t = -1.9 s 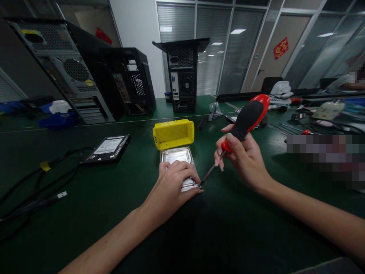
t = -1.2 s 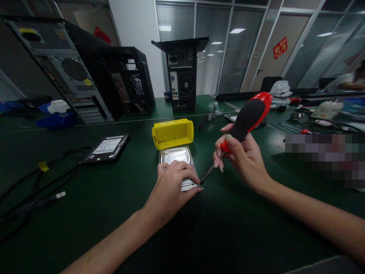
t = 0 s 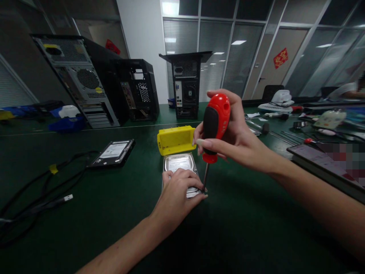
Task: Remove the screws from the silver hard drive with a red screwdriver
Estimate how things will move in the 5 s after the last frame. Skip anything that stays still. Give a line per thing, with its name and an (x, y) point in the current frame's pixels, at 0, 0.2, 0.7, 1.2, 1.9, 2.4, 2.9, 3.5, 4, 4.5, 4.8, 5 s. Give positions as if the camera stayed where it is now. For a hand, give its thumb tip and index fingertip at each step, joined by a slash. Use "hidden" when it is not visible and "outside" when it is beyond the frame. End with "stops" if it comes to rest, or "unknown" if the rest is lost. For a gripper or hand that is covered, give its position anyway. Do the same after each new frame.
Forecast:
left hand: (207, 197)/(207, 194) (206, 197)/(207, 194) (205, 196)/(206, 195) (205, 196)/(207, 194) (208, 193)/(204, 194) (208, 194)/(205, 193) (205, 196)/(204, 192) (205, 198)/(206, 192) (177, 198)/(184, 169) (155, 207)/(155, 211) (161, 202)/(161, 211) (163, 201)/(163, 210)
right hand: (204, 148)/(206, 95) (201, 151)/(207, 94) (203, 125)/(200, 100) (205, 136)/(214, 106) (213, 115)/(206, 106) (214, 116)/(207, 106) (219, 118)/(210, 104) (223, 109)/(211, 107) (228, 110)/(210, 96) (223, 108)/(213, 99) (223, 107)/(209, 102) (221, 115)/(216, 106)

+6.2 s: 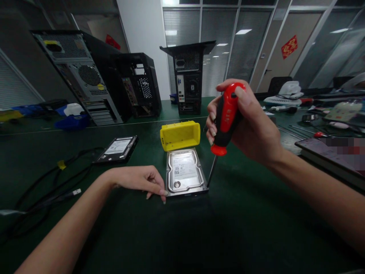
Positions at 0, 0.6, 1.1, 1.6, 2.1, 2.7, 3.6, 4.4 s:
left hand: (165, 196)/(167, 203) (169, 195)/(165, 204) (167, 196)/(165, 203) (168, 196)/(165, 204) (169, 195)/(165, 204) (169, 195)/(165, 204) (209, 196)/(208, 185) (212, 188)/(208, 187)
right hand: (239, 89)/(223, 91) (231, 92)/(217, 92) (220, 103)/(223, 91) (215, 110)/(218, 101) (222, 104)/(213, 97) (224, 99)/(207, 98) (223, 102)/(212, 98) (221, 108)/(218, 103)

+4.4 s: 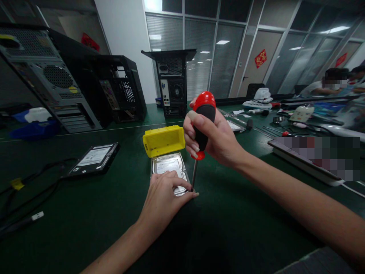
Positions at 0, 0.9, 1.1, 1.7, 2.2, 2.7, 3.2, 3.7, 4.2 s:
left hand: (197, 193)/(193, 192) (199, 193)/(194, 193) (199, 193)/(192, 193) (198, 195)/(193, 192) (198, 193)/(192, 192) (197, 195)/(192, 192) (197, 195)/(193, 192) (191, 199)/(191, 191) (193, 198)/(191, 191)
right hand: (193, 118)/(193, 112) (197, 116)/(187, 107) (198, 114)/(188, 105) (195, 113)/(188, 106) (197, 115)/(192, 105) (199, 114)/(193, 104) (197, 119)/(194, 108) (199, 117)/(193, 106) (199, 117)/(190, 108)

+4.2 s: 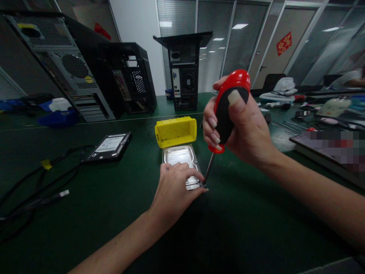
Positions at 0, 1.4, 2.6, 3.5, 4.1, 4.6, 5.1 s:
right hand: (231, 97)/(215, 89) (233, 101)/(221, 98) (247, 76)/(205, 88) (238, 89)/(218, 93) (234, 94)/(219, 97) (225, 99)/(217, 89) (242, 82)/(210, 87)

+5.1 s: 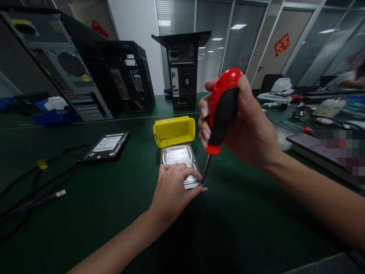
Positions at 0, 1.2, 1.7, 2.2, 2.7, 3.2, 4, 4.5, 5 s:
red and black screwdriver: (220, 122) (225, 121) (226, 120) (231, 117) (229, 113) (228, 113) (209, 113) (187, 119) (189, 117)
silver hard drive: (180, 166) (180, 168) (180, 168) (184, 165) (186, 162) (190, 160) stops
left hand: (205, 189)/(201, 182) (160, 206)/(155, 185) (168, 195)/(153, 206) (177, 195)/(161, 202) (179, 189)/(167, 182) (183, 185)/(172, 178) (183, 185)/(176, 180) stops
right hand: (239, 81)/(208, 86) (242, 79)/(219, 86) (241, 77)/(216, 80) (230, 94)/(223, 84) (224, 92)/(226, 82) (225, 91)/(224, 81) (214, 84)/(213, 75) (182, 94)/(184, 84) (186, 91)/(186, 80)

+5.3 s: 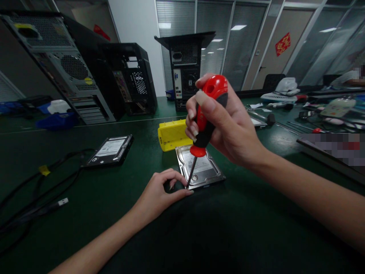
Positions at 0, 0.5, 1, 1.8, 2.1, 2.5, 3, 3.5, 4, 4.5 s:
red and black screwdriver: (206, 125) (206, 125) (206, 125) (205, 125) (199, 125) (185, 126) (186, 126) (190, 125) stops
right hand: (200, 98)/(199, 86) (204, 102)/(202, 84) (203, 103)/(202, 86) (202, 100)/(198, 83) (202, 92)/(182, 77) (178, 96)/(164, 82) (164, 112)/(170, 82) (167, 110)/(172, 79) (170, 109)/(171, 79) (166, 110)/(171, 82)

